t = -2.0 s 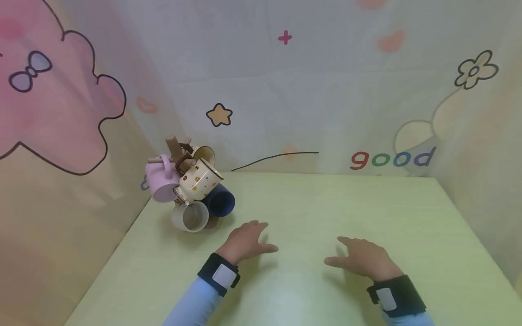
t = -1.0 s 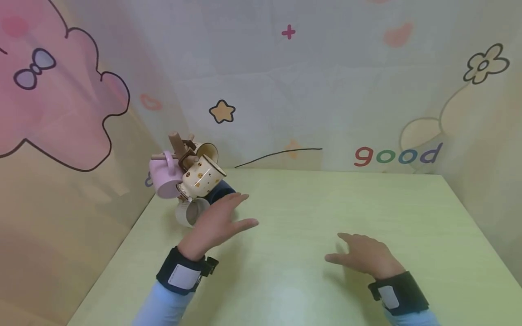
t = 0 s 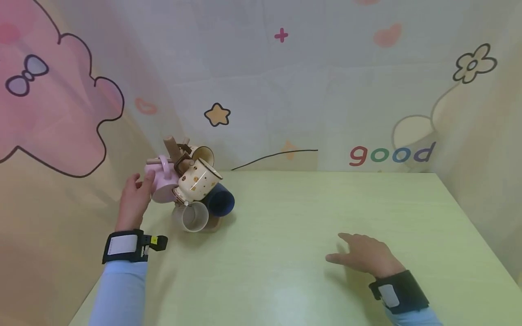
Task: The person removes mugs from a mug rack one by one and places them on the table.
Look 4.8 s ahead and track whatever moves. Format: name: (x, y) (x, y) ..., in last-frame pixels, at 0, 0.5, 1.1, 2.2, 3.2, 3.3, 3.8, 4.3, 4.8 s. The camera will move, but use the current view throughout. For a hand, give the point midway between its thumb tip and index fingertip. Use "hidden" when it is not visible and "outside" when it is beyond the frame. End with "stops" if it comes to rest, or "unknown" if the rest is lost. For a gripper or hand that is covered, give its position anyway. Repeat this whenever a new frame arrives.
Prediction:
pink mug: (162, 181) (162, 181) (159, 179) (130, 156) (242, 143) (251, 147) (279, 177) (301, 198) (311, 205)
left hand: (156, 171) (171, 172) (167, 172) (136, 150) (246, 138) (253, 143) (279, 173) (299, 195) (308, 204)
right hand: (332, 243) (335, 241) (338, 243) (338, 243) (341, 241) (340, 240) (338, 233) (323, 222) (319, 220)

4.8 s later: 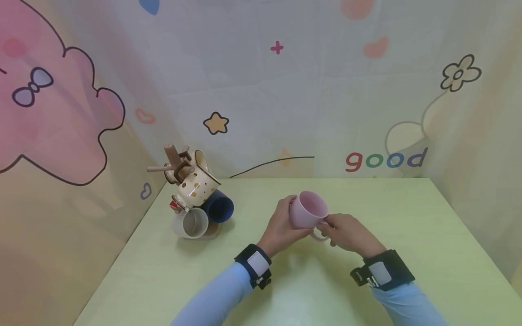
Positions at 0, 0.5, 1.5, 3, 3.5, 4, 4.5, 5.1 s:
pink mug: (308, 210) (310, 212) (374, 196) hidden hidden (412, 202) stops
left hand: (305, 209) (308, 211) (282, 227) (283, 233) stops
right hand: (317, 225) (321, 225) (380, 206) unknown

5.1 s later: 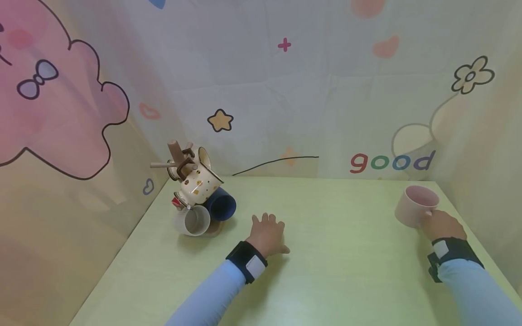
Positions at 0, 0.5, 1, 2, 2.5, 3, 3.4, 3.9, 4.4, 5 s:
left hand: (287, 235) (286, 234) (286, 231) (283, 227) (272, 204) (225, 162) (176, 159) (174, 165) stops
right hand: (422, 212) (421, 216) (389, 214) (344, 234) stops

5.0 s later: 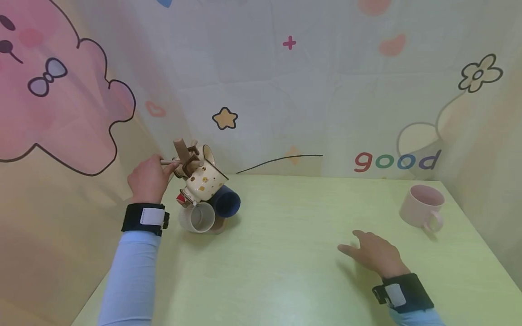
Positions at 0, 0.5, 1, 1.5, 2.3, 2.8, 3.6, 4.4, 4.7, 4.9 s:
left hand: (180, 166) (182, 171) (186, 173) (189, 174) (193, 175) (193, 174) (194, 174) (175, 158) (181, 150) (187, 149)

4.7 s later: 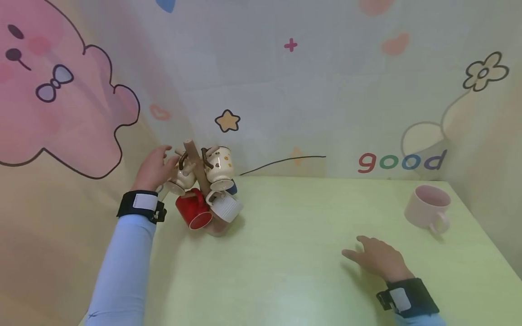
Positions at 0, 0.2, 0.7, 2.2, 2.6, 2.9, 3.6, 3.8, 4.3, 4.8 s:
cream cartoon mug with brown handle: (181, 176) (181, 176) (180, 175) (183, 180) (183, 180) (183, 179) (184, 180) (184, 180) (174, 175) (160, 172)
left hand: (185, 153) (190, 151) (193, 154) (188, 159) (174, 160) (184, 173) (191, 170) (190, 170) (180, 166) (166, 166)

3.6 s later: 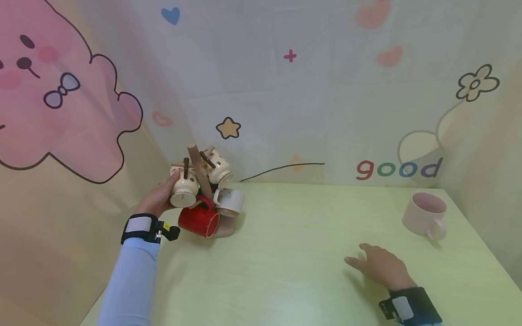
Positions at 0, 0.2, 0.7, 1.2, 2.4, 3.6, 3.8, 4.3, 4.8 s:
cream cartoon mug with brown handle: (184, 186) (184, 185) (175, 180) (161, 177) (192, 147) (280, 189) (291, 200) (312, 220) (318, 222)
left hand: (192, 176) (191, 176) (181, 172) (167, 171) (200, 144) (282, 186) (291, 197) (311, 216) (317, 219)
right hand: (351, 248) (351, 248) (350, 247) (351, 248) (351, 249) (346, 236) (339, 231) (326, 236) (327, 233)

